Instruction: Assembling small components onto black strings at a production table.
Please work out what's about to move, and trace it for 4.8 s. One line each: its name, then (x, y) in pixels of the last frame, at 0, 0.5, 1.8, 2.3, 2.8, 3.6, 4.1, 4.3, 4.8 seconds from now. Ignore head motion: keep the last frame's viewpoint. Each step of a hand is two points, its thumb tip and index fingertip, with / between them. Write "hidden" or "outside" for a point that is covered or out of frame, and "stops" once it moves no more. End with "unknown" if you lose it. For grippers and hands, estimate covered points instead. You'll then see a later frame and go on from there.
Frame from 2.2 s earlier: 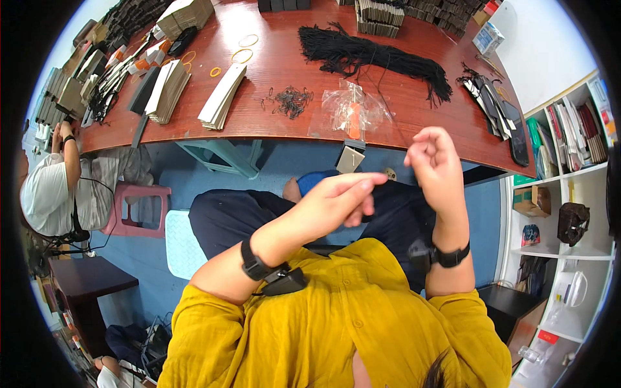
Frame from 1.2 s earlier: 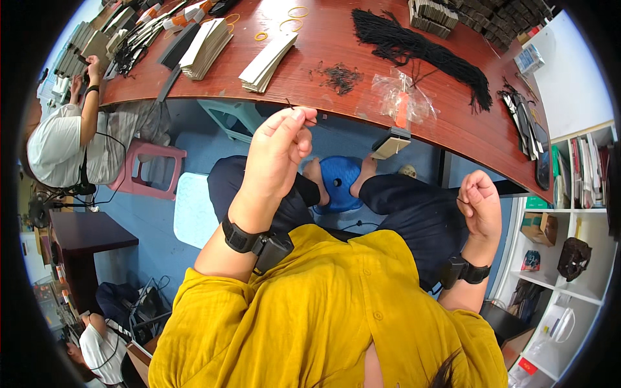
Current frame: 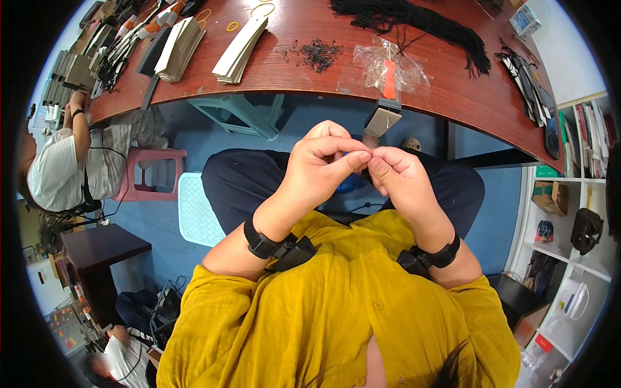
black string: (367, 161) (366, 160) (376, 152) (376, 150) (371, 163) (368, 152) (360, 164) (367, 171) (360, 180)
small black safety pin: hidden hidden (372, 147) (372, 149) (368, 146) (361, 142) (357, 145) hidden hidden
left hand: (361, 156)/(363, 152) (285, 58)/(272, 58) (364, 152)/(353, 149) (362, 156)/(357, 156) (362, 158)/(366, 152) (363, 150)/(370, 142) (350, 148)/(351, 146) (359, 172)/(359, 168) (366, 181)/(363, 187)
right hand: (368, 160)/(359, 162) (370, 166)/(364, 173) (376, 159)/(374, 158) (377, 155)/(376, 157) (374, 164)/(376, 161) (370, 157)/(365, 156) (369, 172)/(369, 167) (376, 168)/(376, 162) (370, 182)/(368, 173)

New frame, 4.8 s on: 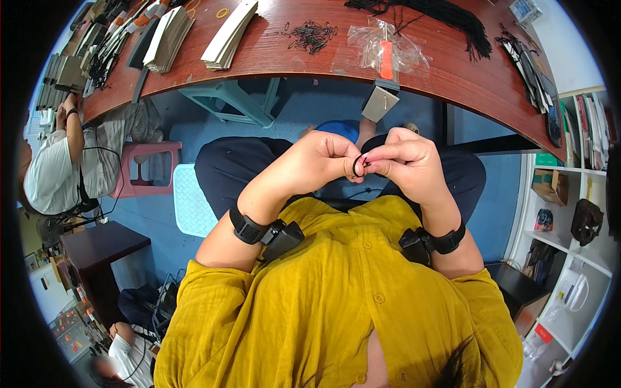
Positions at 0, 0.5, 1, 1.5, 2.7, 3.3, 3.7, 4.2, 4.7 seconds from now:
black string: (357, 165) (355, 175) (361, 163) (365, 163) (373, 154) (363, 153) (362, 170) (366, 169) (362, 160)
left hand: (364, 165)/(361, 172) (363, 174)/(363, 180) (359, 167)/(355, 165) (360, 165)/(358, 163) (354, 152)/(355, 146) (351, 144)/(350, 144) (359, 152)/(357, 154) (359, 164)/(357, 146) (356, 159)/(356, 155)
right hand: (368, 167)/(366, 157) (367, 174)/(364, 165) (368, 163)/(368, 162) (373, 166)/(375, 160) (372, 159)/(374, 149) (368, 166)/(365, 159) (366, 163)/(364, 159) (370, 155)/(368, 152) (367, 156)/(362, 160)

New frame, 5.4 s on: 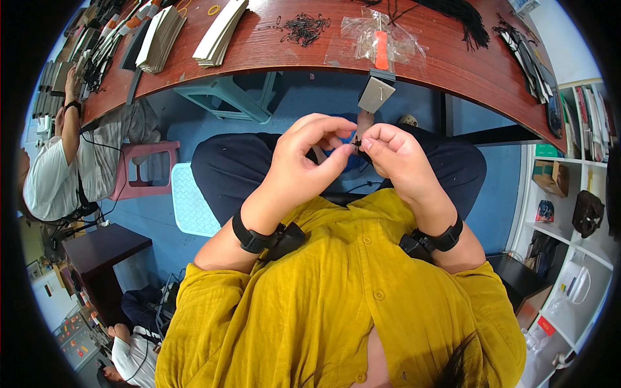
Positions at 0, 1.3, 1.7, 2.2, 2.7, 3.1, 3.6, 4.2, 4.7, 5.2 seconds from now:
black string: (357, 145) (355, 156) (360, 152) (368, 141) (371, 122) (379, 115) (378, 114) (377, 116) (373, 146) hidden
beige paper tag with black backing: (376, 95) (376, 95) (376, 95) (376, 95) (376, 95) (376, 95) (378, 104) (380, 116) (368, 113) (370, 174)
left hand: (345, 145)/(351, 126) (340, 160)/(338, 155) (350, 160)/(350, 154) (353, 168)/(353, 163) (359, 164)/(357, 160) (357, 121)/(362, 85) (369, 112)/(364, 87) (372, 111)/(372, 108) (368, 129)/(368, 132) (360, 176)/(371, 166)
right hand: (364, 142)/(362, 146) (363, 157)/(363, 159) (370, 144)/(369, 156) (393, 126)/(379, 121) (379, 116)/(372, 111) (381, 121)/(386, 95) (381, 120)/(381, 110) (377, 126)/(382, 144) (374, 141)/(381, 157) (367, 172)/(364, 163)

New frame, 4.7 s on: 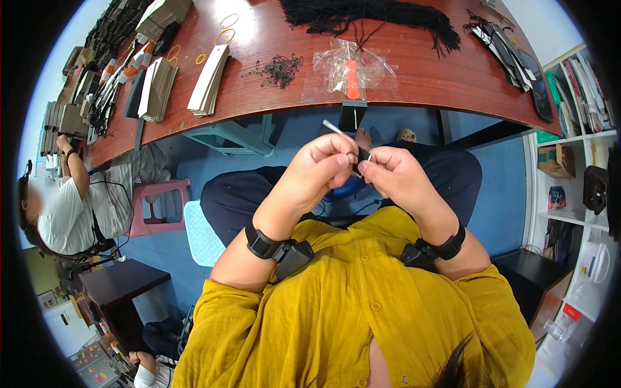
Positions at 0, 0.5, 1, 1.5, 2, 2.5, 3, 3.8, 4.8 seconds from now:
black string: (356, 171) hidden hidden hidden hidden (342, 164) hidden hidden hidden
beige paper tag with black backing: (347, 141) (362, 196) (359, 201) (356, 206) (353, 212) (369, 193) (370, 197) (487, 30) (489, 40)
pile of strung paper tags: (502, 54) (502, 54) (502, 54) (502, 54) (502, 54) (502, 54) (502, 54) hidden (479, 36)
left hand: (347, 156)/(349, 160) (351, 199)/(362, 188) (404, 197)/(403, 193) (410, 204)/(402, 203) (357, 206)/(352, 202) (330, 153)/(334, 157) (281, 149)/(289, 153) (309, 125)/(314, 119) (202, 93)/(193, 82)
right hand: (358, 166)/(367, 180) (358, 195)/(355, 186) (400, 192)/(390, 176) (410, 195)/(401, 174) (362, 194)/(348, 179) (363, 202)/(372, 203) (367, 211)/(380, 201) (478, 40)/(494, 48) (483, 56)/(502, 49)

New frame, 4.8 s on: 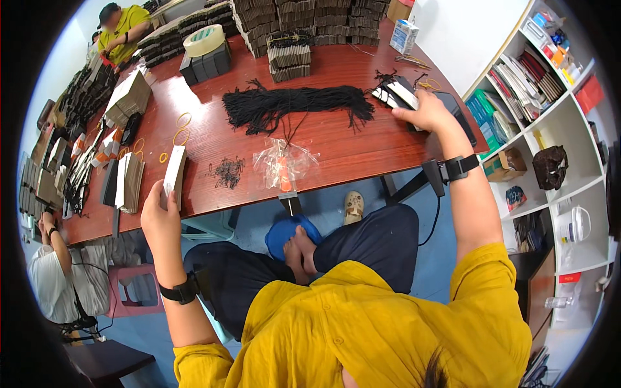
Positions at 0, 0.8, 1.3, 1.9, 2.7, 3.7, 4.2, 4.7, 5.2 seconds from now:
beige paper tag with black backing: (403, 95) (415, 85) (412, 82) hidden hidden hidden hidden hidden hidden
pile of strung paper tags: (393, 95) (405, 103) (405, 102) (397, 92) (400, 97) stops
beige paper tag: (174, 170) (174, 170) (174, 170) (174, 170) hidden (175, 170) (202, 183) (307, 244) (291, 211)
right hand: (398, 113)/(416, 98) (421, 92)/(431, 89) (426, 93)/(428, 92) (406, 107)/(413, 106) (415, 102)/(423, 103) (413, 105)/(418, 100) (373, 130)/(375, 125) (308, 239)/(302, 239) (305, 212)/(317, 210)

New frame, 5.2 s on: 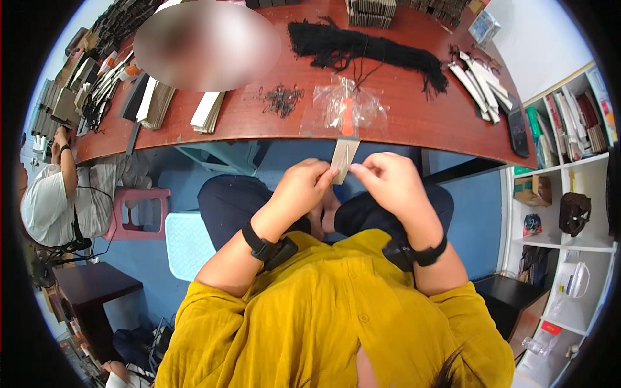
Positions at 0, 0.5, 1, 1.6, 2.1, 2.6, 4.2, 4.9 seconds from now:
black string: hidden (365, 81) (392, 154) (345, 165) (361, 201) (347, 212) (344, 211) (350, 203)
left hand: (334, 173)/(329, 172) (316, 182)/(318, 172) (370, 121)/(384, 131) (246, 150)/(255, 146) (362, 217)/(370, 208) (344, 212)/(351, 217) (342, 212)/(349, 214) (347, 205)/(352, 211)
right hand: (358, 166)/(370, 168) (372, 88)/(378, 88) (414, 200)/(412, 191) (432, 184)/(429, 186) (374, 196)/(373, 195) (464, 66)/(459, 62) (493, 46)/(493, 48) (376, 196)/(366, 179)

